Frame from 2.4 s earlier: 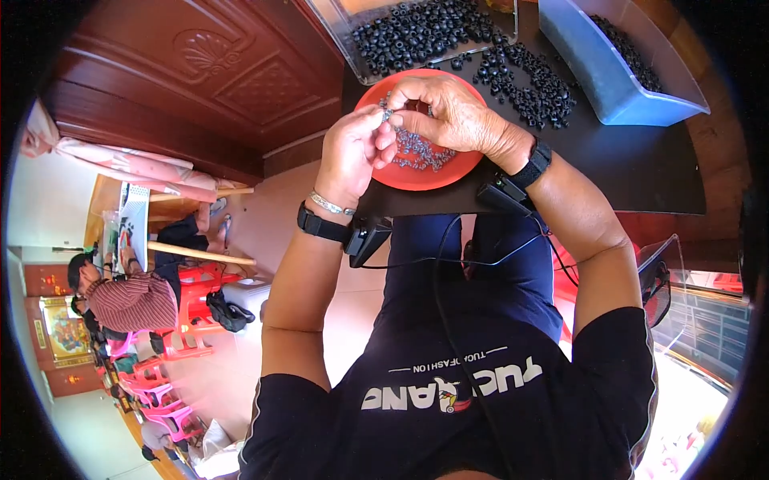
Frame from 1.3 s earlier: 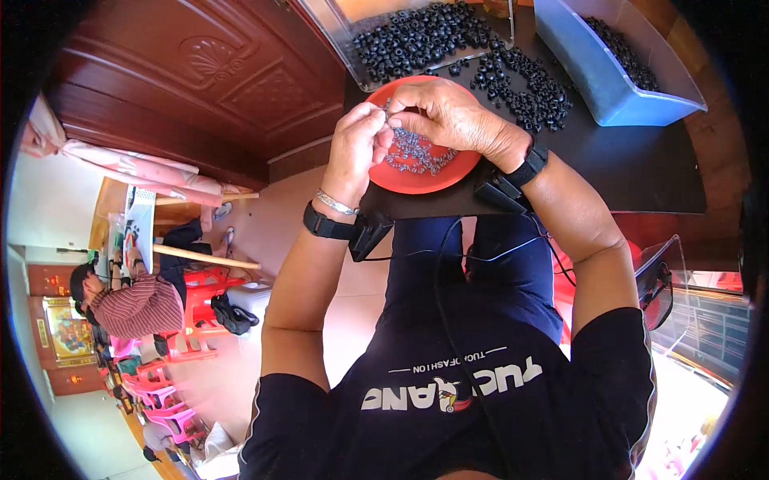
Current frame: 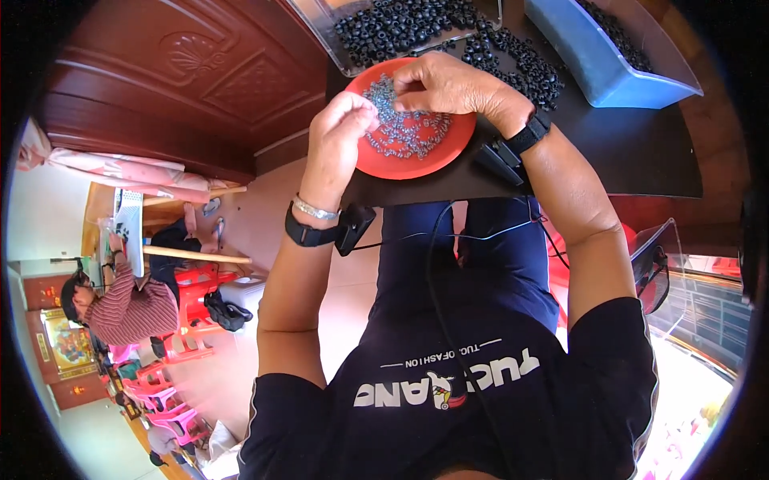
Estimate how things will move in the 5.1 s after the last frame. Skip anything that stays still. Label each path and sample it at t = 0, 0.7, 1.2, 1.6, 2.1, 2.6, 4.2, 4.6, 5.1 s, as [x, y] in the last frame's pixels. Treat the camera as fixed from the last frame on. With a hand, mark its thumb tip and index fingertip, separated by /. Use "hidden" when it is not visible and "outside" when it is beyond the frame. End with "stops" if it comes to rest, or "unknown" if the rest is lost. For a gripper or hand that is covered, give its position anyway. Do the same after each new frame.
left hand: [369, 112]/[375, 116] [389, 164]/[388, 153] [385, 168]/[385, 158] [382, 170]/[381, 164] [379, 170]/[380, 163] [380, 169]/[380, 165] [375, 135]/[374, 134] [369, 135]/[368, 132] [385, 173]/[385, 158]
right hand: [401, 106]/[412, 99] [421, 112]/[422, 102] [423, 151]/[414, 146] [411, 143]/[404, 136] [411, 140]/[404, 135] [419, 122]/[413, 113] [417, 137]/[406, 127] [409, 96]/[410, 91] [423, 104]/[416, 96]

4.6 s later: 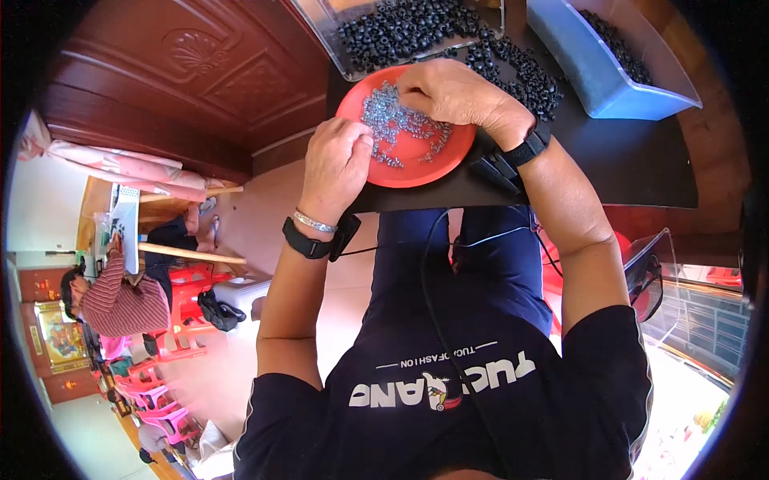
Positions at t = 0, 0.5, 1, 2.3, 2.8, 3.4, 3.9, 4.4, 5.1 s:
left hand: [369, 139]/[369, 136] [384, 178]/[385, 164] [376, 180]/[377, 166] [369, 156]/[367, 144] [378, 126]/[372, 127] [368, 121]/[369, 127] [381, 122]/[377, 115] [361, 115]/[368, 124] [368, 111]/[374, 126]
right hand: [410, 102]/[411, 97] [424, 110]/[417, 102] [418, 100]/[415, 94] [396, 112]/[393, 108] [378, 110]/[382, 120] [377, 109]/[382, 116] [377, 105]/[387, 122] [377, 115]/[384, 114] [382, 122]/[380, 110]

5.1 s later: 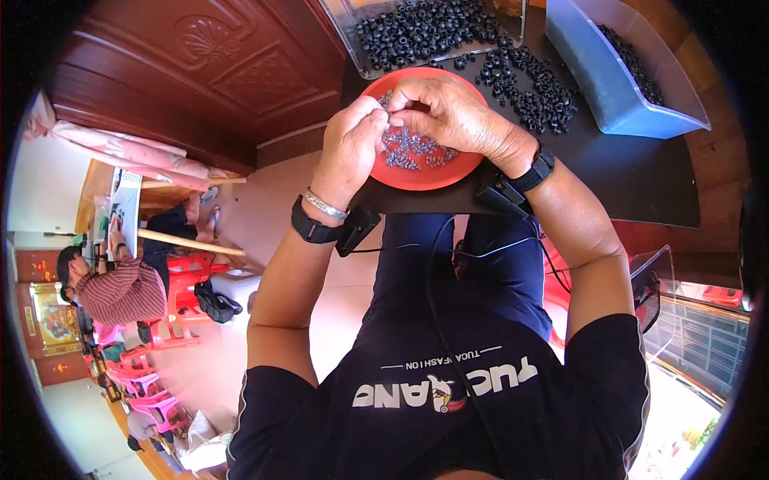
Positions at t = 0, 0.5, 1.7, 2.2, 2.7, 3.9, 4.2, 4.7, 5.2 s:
right hand: [397, 123]/[396, 111] [395, 123]/[398, 110] [399, 115]/[392, 107] [401, 108]/[389, 98] [396, 123]/[389, 114] stops

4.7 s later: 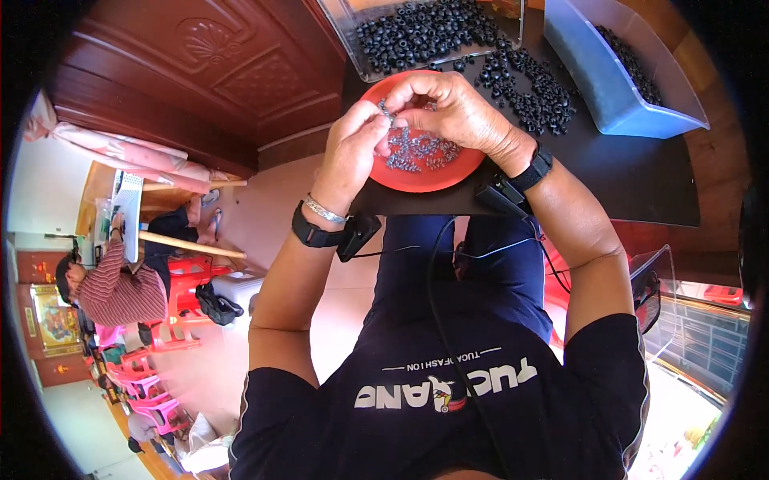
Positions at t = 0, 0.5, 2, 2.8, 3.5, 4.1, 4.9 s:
left hand: [386, 119]/[391, 127] [387, 118]/[393, 126] [380, 119]/[379, 138] [372, 130]/[373, 138] [387, 120]/[392, 131] [373, 114]/[382, 120] [364, 122]/[373, 130]
right hand: [399, 122]/[389, 109] [397, 121]/[390, 109] [409, 98]/[407, 85] [415, 129]/[406, 121] [400, 120]/[391, 112] [403, 134]/[397, 126] [407, 142]/[402, 136]

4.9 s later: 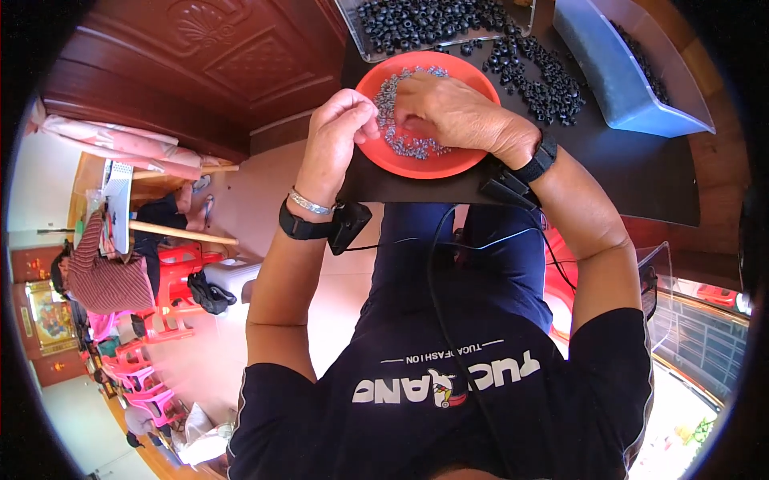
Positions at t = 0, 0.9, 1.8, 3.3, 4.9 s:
left hand: [367, 104]/[376, 114] [387, 105]/[396, 114] [383, 92]/[388, 110] [383, 106]/[373, 120] [388, 127]/[381, 118]
right hand: [411, 127]/[406, 120] [400, 118]/[405, 106] [404, 108]/[403, 96] [427, 139]/[421, 130] [419, 113]/[409, 105]

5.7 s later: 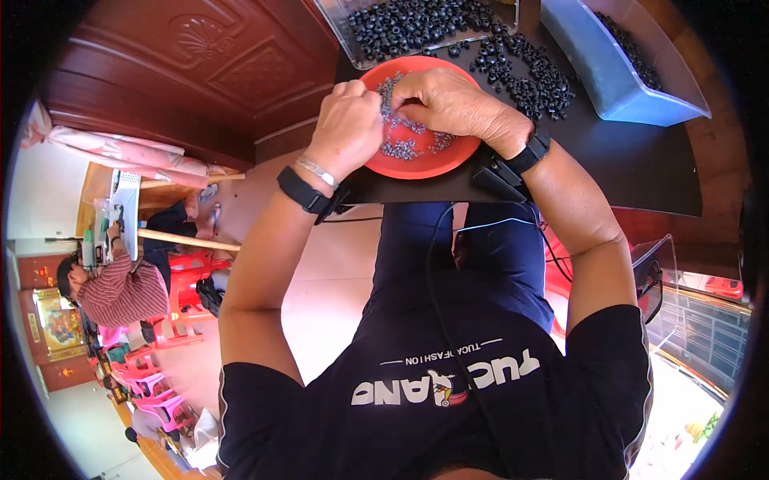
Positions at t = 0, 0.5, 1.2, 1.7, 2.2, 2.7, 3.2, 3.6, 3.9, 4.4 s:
pinch of small gray parts: hidden hidden hidden hidden hidden hidden hidden hidden [405, 111] [400, 82]
left hand: [376, 114]/[373, 111] [366, 141]/[365, 136] [382, 156]/[375, 147] [382, 157]/[372, 143] [376, 160]/[369, 147] [374, 158]/[355, 123] [377, 156]/[361, 122] [381, 120]/[377, 113] [399, 112]/[398, 116] [399, 107]/[389, 106]
right hand: [409, 113]/[401, 107] [408, 118]/[397, 108] [427, 110]/[425, 103] [415, 131]/[410, 123] [447, 107]/[440, 102] [391, 138]/[387, 137] [397, 138]/[391, 128] [409, 108]/[403, 98] [415, 112]/[410, 105] [398, 91]/[413, 112]

